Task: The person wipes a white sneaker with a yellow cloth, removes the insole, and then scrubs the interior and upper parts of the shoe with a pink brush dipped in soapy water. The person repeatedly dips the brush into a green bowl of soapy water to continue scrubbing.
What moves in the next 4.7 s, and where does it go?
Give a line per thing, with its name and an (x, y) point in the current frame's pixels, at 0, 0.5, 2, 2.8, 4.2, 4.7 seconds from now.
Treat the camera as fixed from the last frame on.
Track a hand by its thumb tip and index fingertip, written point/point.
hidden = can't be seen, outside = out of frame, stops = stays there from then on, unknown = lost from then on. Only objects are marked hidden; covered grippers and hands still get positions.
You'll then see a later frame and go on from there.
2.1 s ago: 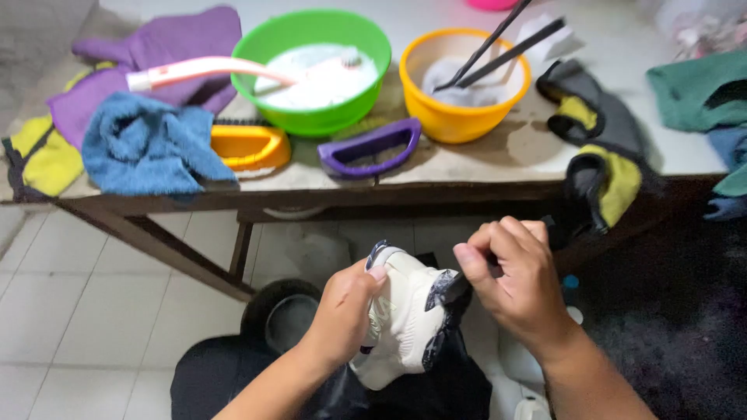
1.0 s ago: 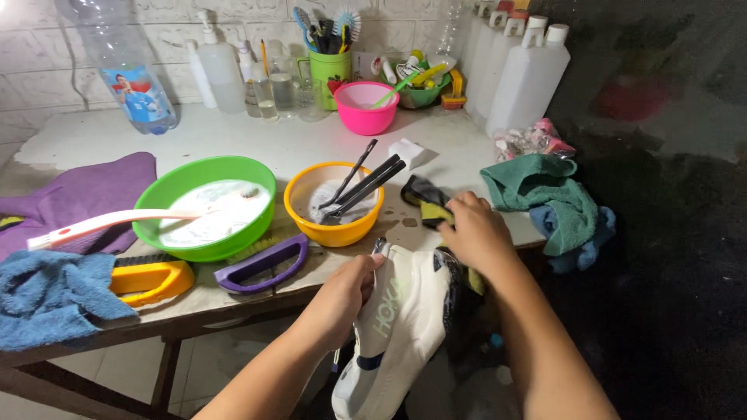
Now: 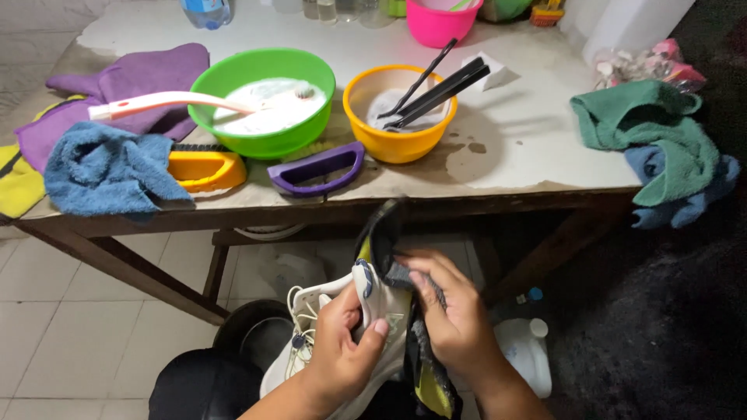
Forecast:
white sneaker: (344, 338) (354, 326) (313, 313) (260, 323) (276, 303) (244, 354)
yellow and gray cloth: (411, 309) (454, 297) (358, 316) (403, 364) (410, 339) (402, 323)
left hand: (383, 316)/(398, 287) (366, 338)/(378, 308) (314, 302)/(321, 299) (197, 298)/(211, 296) (209, 300)/(229, 286) (285, 345)/(277, 391)
right hand: (416, 275)/(394, 264) (418, 293)/(414, 263) (346, 354)/(342, 328) (410, 393)/(401, 386) (424, 332)/(417, 318) (414, 343)/(406, 324)

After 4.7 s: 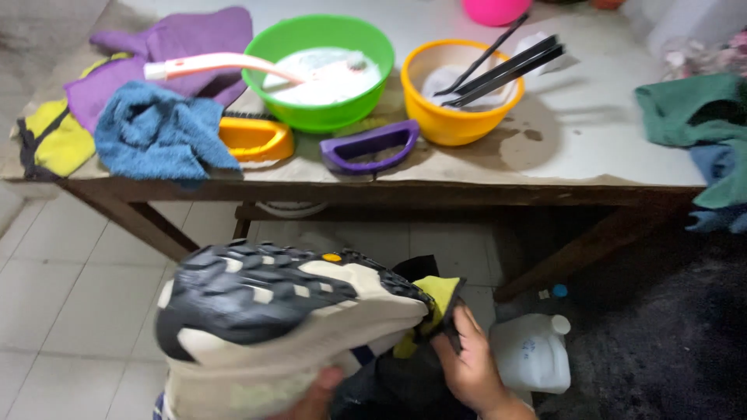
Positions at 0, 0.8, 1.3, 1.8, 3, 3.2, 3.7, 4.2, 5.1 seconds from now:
white sneaker: (280, 327) (561, 228) (429, 329) (329, 346) (366, 330) (357, 334) (373, 331) (375, 328) (332, 296)
yellow and gray cloth: (427, 309) (541, 116) (532, 175) stops
blue insole: hidden hidden (452, 334) (333, 353) (340, 353) (342, 355) (352, 375) (349, 374) (330, 340)
left hand: (317, 321)/(313, 365) (541, 278)/(506, 237) (397, 347)/(411, 342) (291, 328)/(303, 346) (337, 321)/(339, 314) (343, 326)/(338, 315) (352, 332)/(348, 319) (346, 328)/(352, 305) (313, 310)/(316, 282)
right hand: (442, 330)/(434, 310) (582, 93)/(573, 95) (440, 314)/(465, 305) (352, 310)/(350, 305) (384, 324)/(390, 339) (365, 341)/(367, 338) (370, 387)/(365, 368) (373, 369)/(360, 353) (351, 357)/(331, 347)

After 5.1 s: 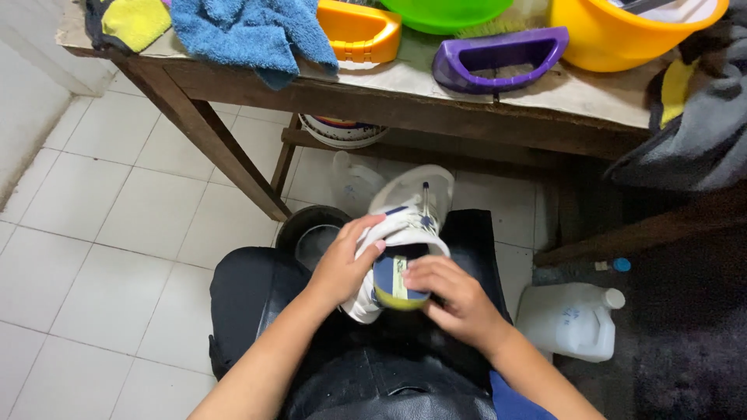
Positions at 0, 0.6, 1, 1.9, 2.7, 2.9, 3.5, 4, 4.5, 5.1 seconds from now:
white sneaker: (399, 233) (314, 189) (323, 189) (428, 202) (565, 260) (550, 253) (423, 270) (372, 275) (313, 157) (352, 136)
blue insole: (400, 278) (365, 288) (376, 295) (533, 278) hidden hidden hidden hidden hidden hidden
left hand: (380, 245)/(382, 217) (298, 210)/(293, 189) (304, 212)/(297, 188) (429, 190)/(414, 166) (567, 243)/(555, 221) (542, 233)/(532, 212) (403, 262)/(422, 226) (377, 210)/(382, 207) (345, 62)/(347, 66) (375, 56)/(382, 60)
right hand: (419, 297)/(403, 285) (404, 350)/(394, 343) (413, 310)/(396, 299) (557, 307)/(542, 275) (604, 289)/(610, 275) (578, 268)/(606, 251) (441, 239)/(447, 238) (412, 220)/(411, 203) outside outside

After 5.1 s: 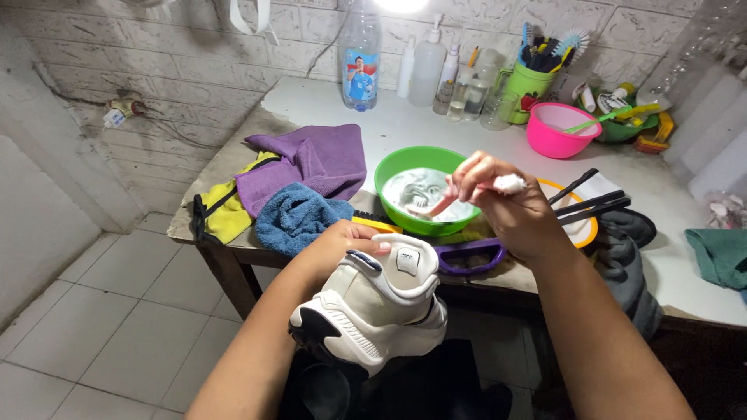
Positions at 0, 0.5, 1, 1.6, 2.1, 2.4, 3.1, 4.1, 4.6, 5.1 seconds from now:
white sneaker: (371, 306) (369, 303) (368, 308) (368, 313) (365, 325) (371, 342) (403, 404) outside stops
pink long-handled brush: (458, 194) (472, 186) (469, 199) (475, 203) (483, 210) (492, 219) outside outside outside outside
left hand: (387, 253)/(391, 254) (383, 253)/(385, 255) (384, 255)/(387, 256) (382, 257)/(389, 257) (374, 267)/(384, 263) (373, 283)/(380, 283) (408, 365)/(407, 354) (429, 400)/(434, 401) (430, 397)/(424, 399) (429, 401)/(431, 397)
right hand: (466, 193)/(465, 200) (482, 195)/(492, 214) (473, 219)/(488, 241) (507, 210)/(503, 233) (518, 215)/(510, 236) (553, 220)/(530, 253) outside outside outside outside

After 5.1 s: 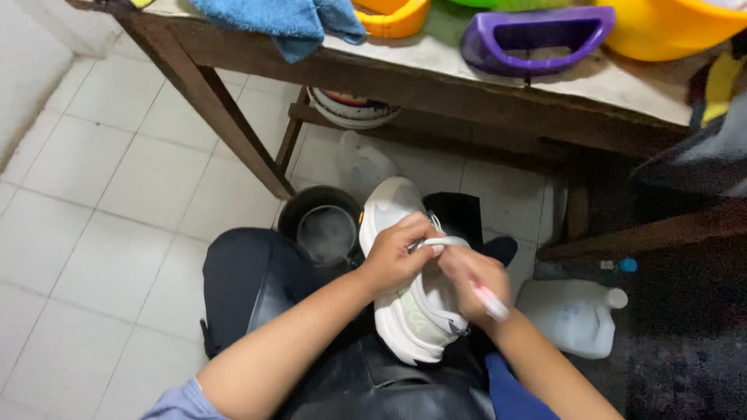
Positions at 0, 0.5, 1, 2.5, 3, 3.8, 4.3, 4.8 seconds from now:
pink long-handled brush: (469, 282) (499, 304) (508, 334) (463, 301) (459, 286) (448, 272) (455, 281) (451, 280)
left hand: (435, 250)/(439, 246) (431, 247)/(438, 246) (422, 241)/(422, 244) (420, 255)/(403, 254) (404, 255)/(410, 237) (406, 251)/(405, 249) (405, 253)/(405, 254) (405, 252)/(398, 257)
right hand: (457, 275)/(447, 289) (520, 300)/(519, 330) (545, 376)/(547, 392) (452, 294)/(450, 306) (462, 292)/(453, 317) (437, 272)/(427, 279) (459, 273)/(463, 303) (455, 282)/(452, 309)

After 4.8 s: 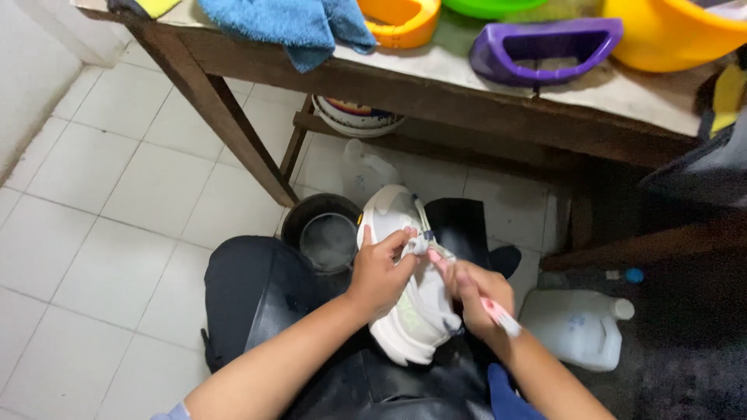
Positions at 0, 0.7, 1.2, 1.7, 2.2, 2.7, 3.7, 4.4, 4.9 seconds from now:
white sneaker: (409, 278) (405, 281) (406, 281) (401, 295) (406, 297) (407, 299) (410, 296) stops
pink long-handled brush: (461, 283) (450, 275) (457, 264) (449, 290) (455, 292) (454, 283) (456, 290) (480, 315) (502, 318)
left hand: (413, 255)/(406, 261) (408, 260)/(410, 257) (411, 253)/(409, 256) (402, 266)/(391, 274) (401, 274)/(411, 265) (407, 274)/(405, 272) (404, 273)/(413, 249) (406, 273)/(413, 261) (411, 271)/(401, 277)
right hand: (466, 286)/(462, 314) (426, 268)/(438, 292) (434, 255)/(446, 278) (438, 293)/(453, 311) (448, 285)/(449, 311) (441, 270)/(452, 300) (443, 282)/(444, 296) (486, 305)/(488, 338) (514, 314)/(516, 344)

